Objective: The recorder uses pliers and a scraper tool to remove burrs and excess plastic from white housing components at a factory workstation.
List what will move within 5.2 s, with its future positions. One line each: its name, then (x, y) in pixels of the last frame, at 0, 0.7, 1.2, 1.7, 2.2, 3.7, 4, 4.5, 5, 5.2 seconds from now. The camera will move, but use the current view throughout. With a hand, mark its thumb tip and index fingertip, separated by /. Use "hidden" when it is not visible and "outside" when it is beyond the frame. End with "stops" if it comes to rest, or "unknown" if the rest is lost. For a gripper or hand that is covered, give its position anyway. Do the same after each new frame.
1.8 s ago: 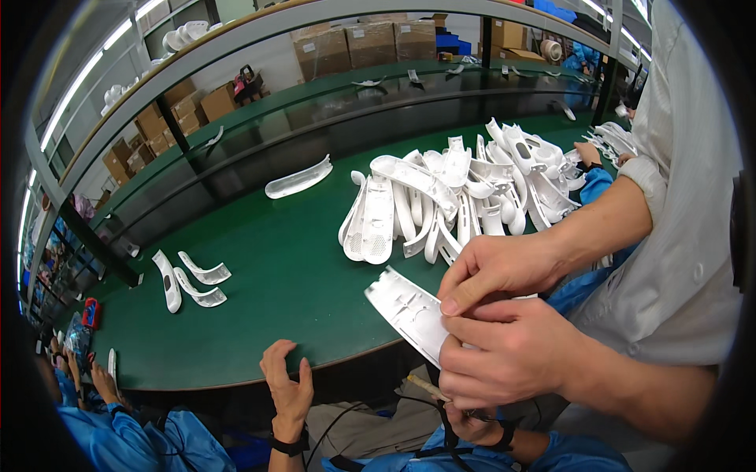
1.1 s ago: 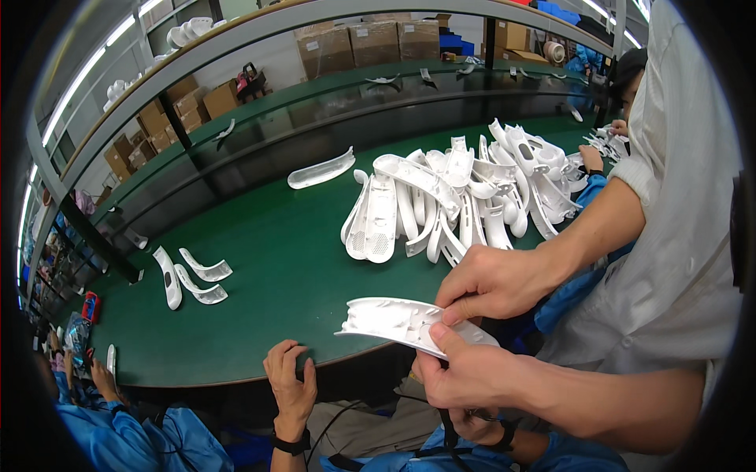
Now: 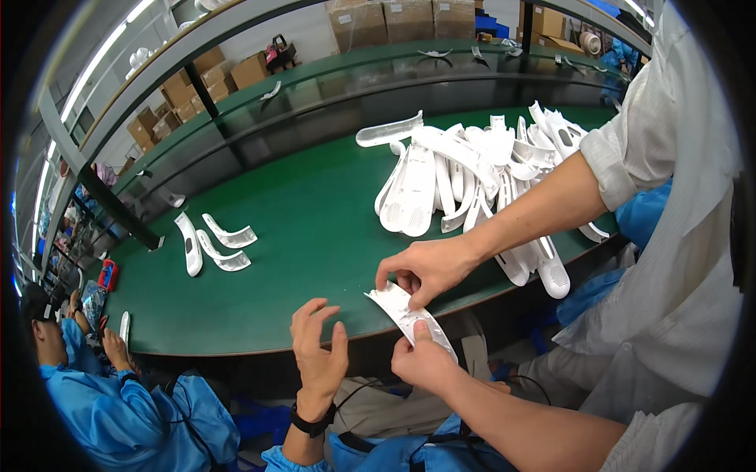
yellow-handled cutting pliers: hidden (501, 369) (508, 358) (551, 282) (461, 330) stops
left hand: (339, 327)/(334, 310) (333, 346)/(327, 331) (334, 347)/(327, 331) (336, 346)/(331, 330) (328, 347)/(326, 332) (313, 345)/(318, 335) (312, 344)/(318, 334) (313, 349)/(317, 338) (356, 453)/(359, 450) (369, 457)/(373, 455)
right hand: (428, 327)/(420, 328) (430, 332)/(423, 333) (429, 331)/(421, 331) (422, 325)/(422, 323) (429, 330)/(420, 330) (431, 337)/(435, 337) (431, 337)/(434, 337) (431, 334)/(433, 334) (425, 329)/(425, 329) (434, 340)/(431, 339)

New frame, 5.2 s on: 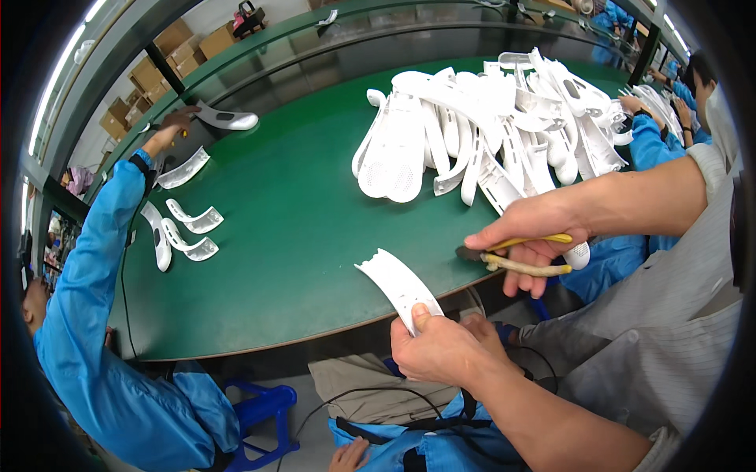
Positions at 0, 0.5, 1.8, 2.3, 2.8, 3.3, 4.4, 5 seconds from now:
left hand: (372, 447)/(376, 444) (436, 322)/(437, 318) (453, 277)/(452, 269) (447, 277)/(446, 268) (434, 279)/(434, 268) (425, 283)/(427, 270) (418, 293)/(424, 268) (423, 297)/(440, 284)
right hand: (431, 321)/(428, 321) (425, 322)/(421, 320) (424, 321)/(430, 317) (426, 311)/(426, 311) (430, 316)/(426, 315) (430, 317)/(424, 315) (472, 236)/(470, 253) (423, 289)/(398, 271)

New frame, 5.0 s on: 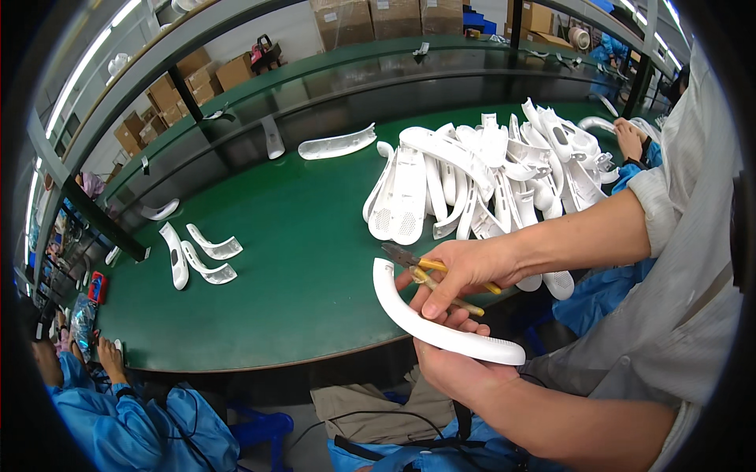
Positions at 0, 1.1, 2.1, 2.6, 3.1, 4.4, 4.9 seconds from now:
white curved plastic housing: (431, 333) (431, 333) (431, 333) (420, 327) (356, 303) (369, 354) (362, 359)
yellow-handled cutting pliers: (431, 274) (431, 274) (431, 274) (431, 274) (431, 274) (462, 301) (362, 308)
left hand: (426, 320)/(440, 310) (429, 320)/(446, 299) (362, 368)/(345, 330) (389, 335)/(388, 298) (341, 332)/(329, 328) (356, 356)/(371, 359) (356, 357)/(373, 357)
right hand: (427, 310)/(404, 299) (447, 315)/(409, 294) (441, 292)/(412, 276) (448, 297)/(412, 284) (442, 362)/(441, 364) (465, 309)/(454, 285) (386, 322)/(383, 305)

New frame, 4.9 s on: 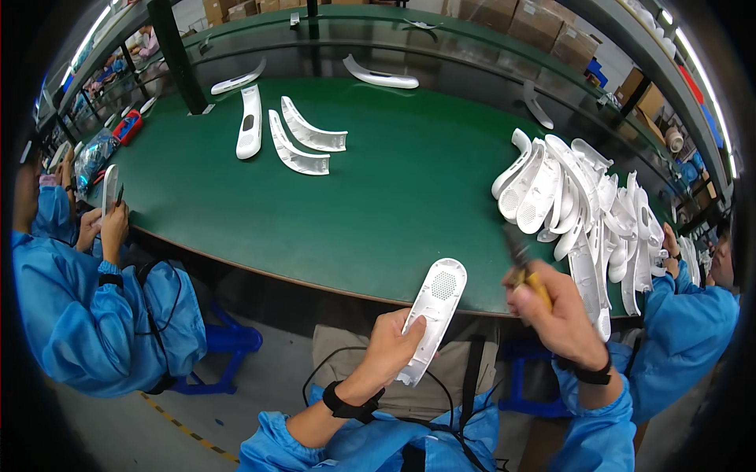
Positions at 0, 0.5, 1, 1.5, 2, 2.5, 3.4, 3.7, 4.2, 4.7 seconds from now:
yellow-handled cutting pliers: (528, 271) (471, 305) (469, 304) (467, 307) (471, 303) (527, 260) (494, 279) (462, 286) (458, 279) (467, 281)
left hand: (425, 314)/(436, 320) (426, 313)/(433, 325) (425, 314)/(432, 325) (426, 315)/(430, 324) (422, 312)/(421, 322) (425, 311)/(424, 323) (424, 314)/(422, 322) stops
right hand: (521, 294)/(511, 276) (484, 317)/(485, 282) (481, 313)/(489, 281) (477, 317)/(494, 297) (468, 311)/(496, 309) (496, 276)/(484, 269) (473, 260)/(473, 281) (434, 266)/(455, 294) (424, 264)/(448, 291) (433, 258)/(453, 287)

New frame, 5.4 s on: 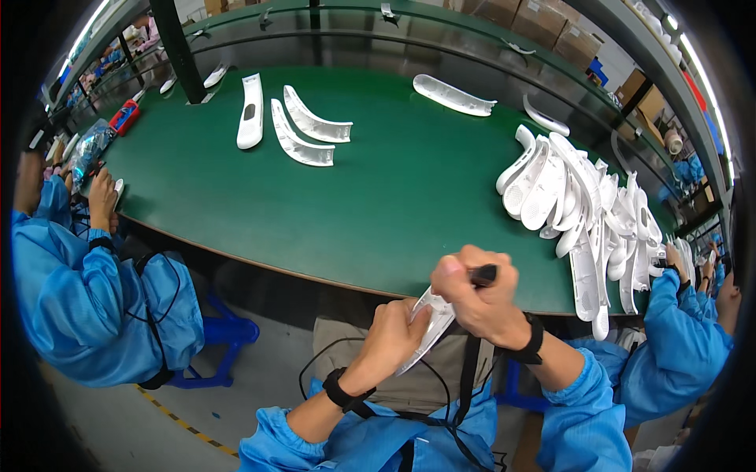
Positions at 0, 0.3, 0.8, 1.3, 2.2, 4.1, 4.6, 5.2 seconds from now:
white curved plastic housing: (432, 321) (432, 321) (435, 319) (438, 339) (445, 306) (452, 299) (453, 299) (447, 301)
yellow-handled cutting pliers: (472, 281) (465, 275) (466, 267) (563, 261) (563, 306) (485, 315) (477, 323) (562, 298)
left hand: (428, 306)/(423, 320) (427, 305)/(422, 316) (426, 306)/(422, 317) (429, 336)/(438, 321) (440, 314)/(439, 318) (447, 311)/(448, 315) (451, 310)/(451, 314) (445, 308)/(447, 309)
right hand: (448, 257)/(467, 287) (438, 256)/(459, 285) (445, 248)/(459, 277) (565, 240)/(558, 237) (565, 305)/(545, 292) (485, 329)/(500, 331) (470, 330)/(488, 353) (545, 303)/(521, 296)

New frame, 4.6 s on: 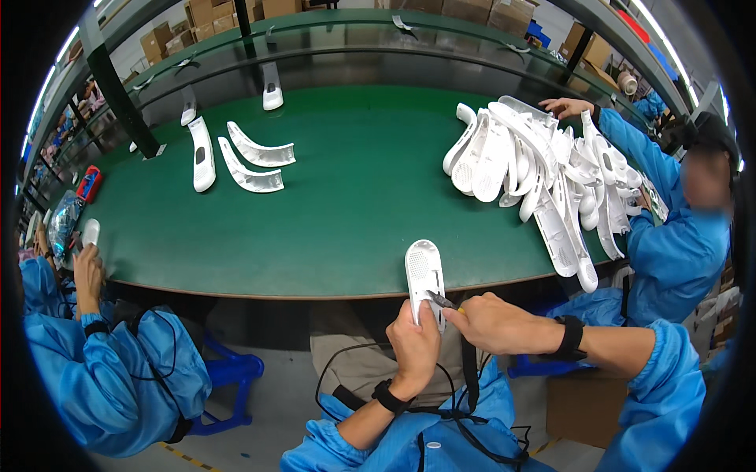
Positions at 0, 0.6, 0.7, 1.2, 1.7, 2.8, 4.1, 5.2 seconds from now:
white curved plastic housing: (425, 289) (422, 293) (422, 293) (420, 297) (422, 296) (422, 293) (388, 154) (399, 79)
yellow-handled cutting pliers: (454, 307) (521, 261) (511, 263) (472, 273) (460, 261) (450, 237) (510, 240) (496, 251)
left hand: (426, 300)/(428, 305) (421, 300)/(424, 301) (421, 301)/(424, 302) (421, 300)/(425, 304) (424, 300)/(427, 307) (424, 302)/(426, 309) (361, 168)/(380, 144) (421, 100)/(407, 91)
right hand: (447, 314)/(473, 333) (502, 270)/(480, 270) (492, 263)/(478, 259) (447, 267)/(445, 264) (432, 254)/(434, 264) (427, 239)/(427, 248) (498, 251)/(505, 221) (485, 266)/(500, 225)

